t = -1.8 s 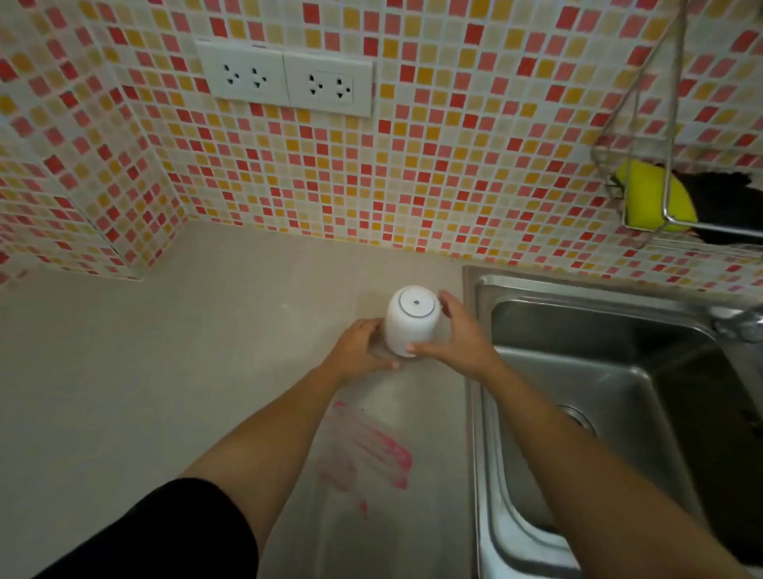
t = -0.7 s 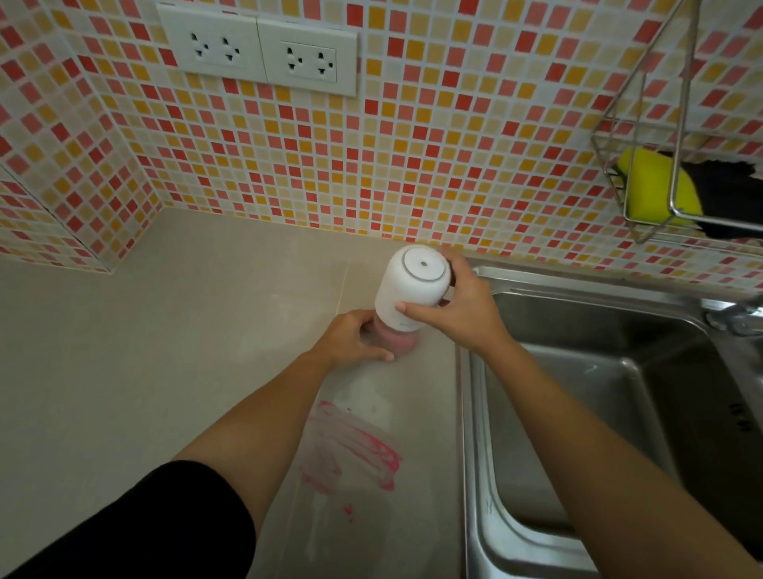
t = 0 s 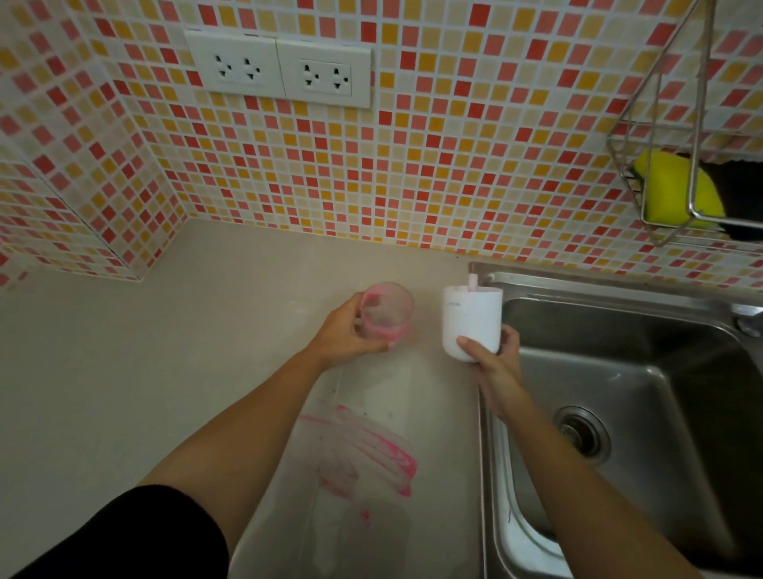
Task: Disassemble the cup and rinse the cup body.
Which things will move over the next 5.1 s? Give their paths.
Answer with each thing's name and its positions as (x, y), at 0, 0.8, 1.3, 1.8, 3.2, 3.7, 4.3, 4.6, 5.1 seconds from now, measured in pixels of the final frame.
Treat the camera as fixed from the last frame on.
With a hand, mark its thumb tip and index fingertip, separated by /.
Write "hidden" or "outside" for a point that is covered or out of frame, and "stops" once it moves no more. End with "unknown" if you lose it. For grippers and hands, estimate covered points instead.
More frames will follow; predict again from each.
white cup housing: (472, 322) (413, 330) stops
clear plastic cup body: (386, 313) (387, 285) (620, 357) (667, 384) outside outside outside outside outside
stirring rod: (473, 282) (420, 320) stops
left hand: (392, 346)/(380, 297) (407, 324)/(380, 261) (641, 407)/(617, 330) (638, 391)/(670, 345) outside/(756, 324) outside outside outside outside
right hand: (456, 344)/(488, 321) (448, 370)/(467, 318) (685, 423)/(706, 394) outside outside outside outside outside outside

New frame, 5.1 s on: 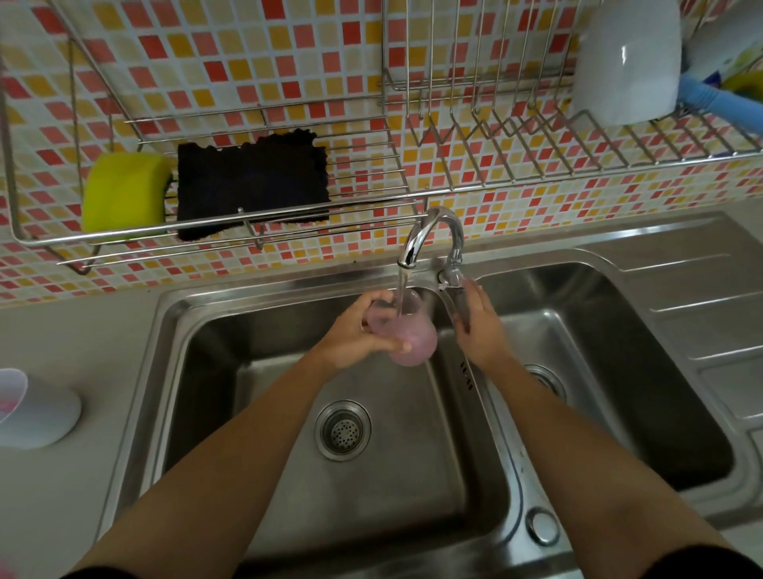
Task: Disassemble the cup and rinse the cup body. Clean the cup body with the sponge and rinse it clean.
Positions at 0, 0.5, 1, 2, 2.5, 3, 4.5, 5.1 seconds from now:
clear plastic cup body: (403, 331) (390, 330) (362, 360) (301, 372) (183, 394) (122, 412) (251, 354) (258, 347)
yellow and green sponge: (125, 195) (125, 195) (125, 195) (125, 195) (125, 195) (104, 164) (293, 321) (282, 364)
left hand: (409, 351)/(399, 302) (401, 357)/(392, 298) (355, 383)/(365, 332) (317, 397)/(288, 341) (201, 424)/(178, 351) (149, 444)/(114, 358) (271, 405)/(233, 286) (282, 360)/(222, 307)
right hand: (453, 318)/(458, 282) (466, 270)/(464, 265) (449, 361)/(472, 330) (423, 331)/(417, 340) (65, 176)/(123, 134) (61, 174)/(123, 89) (316, 336)/(302, 341) (313, 376)/(269, 373)

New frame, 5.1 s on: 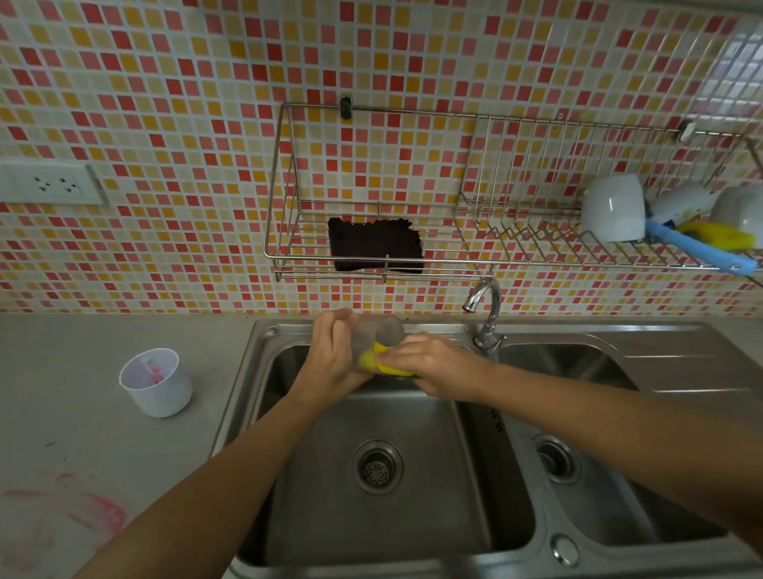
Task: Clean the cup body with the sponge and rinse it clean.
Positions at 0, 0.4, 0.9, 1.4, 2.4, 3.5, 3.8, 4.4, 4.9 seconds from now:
clear plastic cup body: (374, 343) (375, 339) (370, 345) (369, 334) (370, 333) (383, 344) (366, 346) (326, 333) (360, 340)
yellow and green sponge: (384, 361) (385, 362) (388, 328) (383, 338) (383, 335) (395, 355) (413, 320) (311, 212) (316, 237)
left hand: (388, 354)/(357, 313) (390, 354)/(358, 314) (376, 378)/(364, 301) (380, 366)/(351, 316) (375, 367)/(352, 308) (387, 375)/(370, 319) (376, 377)/(348, 328) (348, 369)/(319, 313) (380, 380)/(357, 318)
right hand: (406, 370)/(377, 363) (399, 372)/(380, 367) (411, 346)/(397, 353) (405, 343)/(386, 340) (407, 353)/(378, 335) (407, 373)/(397, 373) (414, 335)/(396, 316) (300, 209)/(321, 193) (385, 171)/(384, 192)

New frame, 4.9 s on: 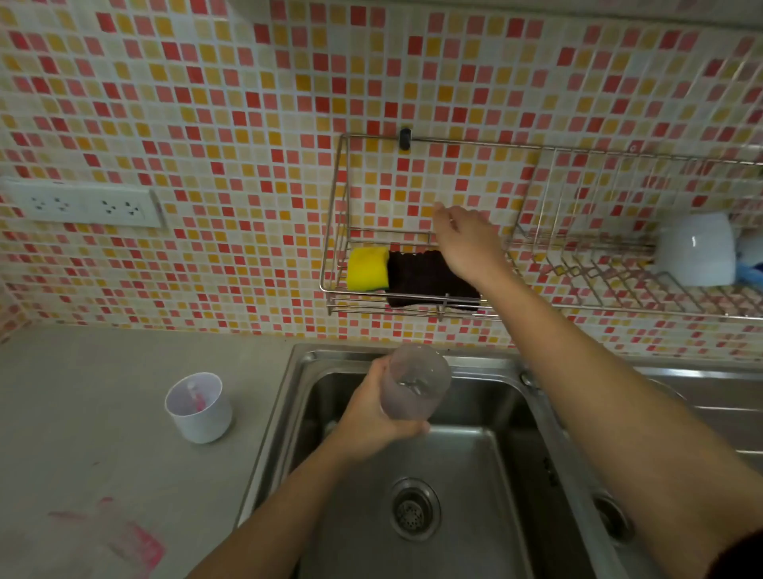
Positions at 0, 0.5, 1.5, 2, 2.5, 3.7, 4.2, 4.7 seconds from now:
clear plastic cup body: (414, 383) (501, 414) (512, 412) (505, 420) (497, 438) (492, 419) (452, 412) (460, 433)
left hand: (436, 429)/(411, 358) (522, 452)/(491, 399) (540, 400)/(494, 403) (509, 443)/(509, 394) (505, 450)/(501, 409) (500, 445)/(485, 397) (444, 457)/(472, 426) (473, 461)/(452, 405)
right hand: (449, 207)/(444, 226) (608, 389)/(611, 382) (539, 443)/(548, 413) (537, 449)/(547, 416) (537, 446)/(549, 416) (541, 420)/(560, 404) (542, 447)/(552, 422) (534, 443)/(537, 426)

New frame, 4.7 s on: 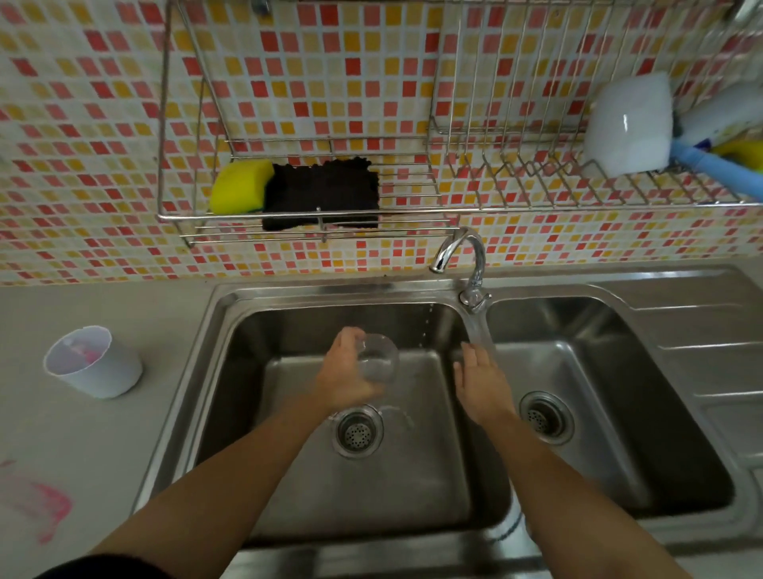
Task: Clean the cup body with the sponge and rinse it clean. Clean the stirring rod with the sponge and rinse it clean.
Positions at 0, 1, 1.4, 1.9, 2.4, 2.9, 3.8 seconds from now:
clear plastic cup body: (374, 361) (22, 379) stops
stirring rod: (85, 352) (85, 352) (85, 352) (78, 358) (24, 311) (107, 292) (275, 311)
yellow and green sponge: (241, 187) (241, 187) (241, 187) (241, 187) (241, 187) (241, 187) (291, 320)
left hand: (387, 387)/(369, 333) (29, 403)/(10, 354) (23, 384)/(4, 320) (70, 344)/(82, 343) (2, 283)/(13, 292) (68, 265)/(92, 272) (247, 311)/(254, 317)
right hand: (459, 361)/(465, 344) (144, 422)/(177, 383) (116, 399)/(169, 355) (68, 393)/(109, 344) (102, 383)/(155, 326) (170, 121)/(225, 97) (270, 351)/(306, 264)

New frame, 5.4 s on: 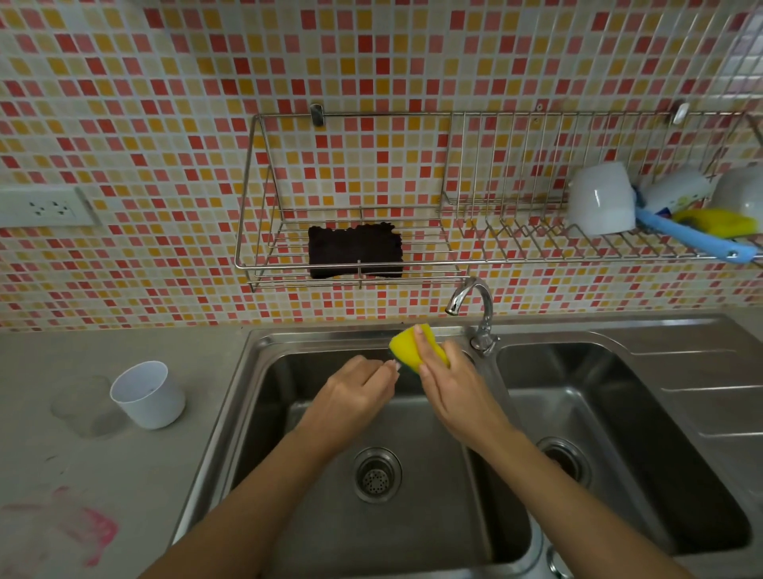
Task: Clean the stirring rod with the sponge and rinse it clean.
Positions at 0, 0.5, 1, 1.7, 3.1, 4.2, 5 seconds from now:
stirring rod: (395, 365) (401, 367) (404, 359) hidden (418, 367) hidden hidden
yellow and green sponge: (416, 347) (424, 350) (430, 347) (427, 352) (484, 361) (454, 340) (463, 342)
left hand: (392, 377)/(388, 376) (390, 380)/(396, 370) (402, 365)/(396, 368) (405, 383)/(408, 373) (409, 365)/(409, 365) (437, 349)/(441, 350) (430, 358)/(443, 346)
right hand: (423, 355)/(424, 315) (431, 359)/(430, 321) (438, 357)/(443, 316) (433, 367)/(435, 325) (474, 370)/(484, 347) (451, 350)/(459, 325) (462, 354)/(470, 329)

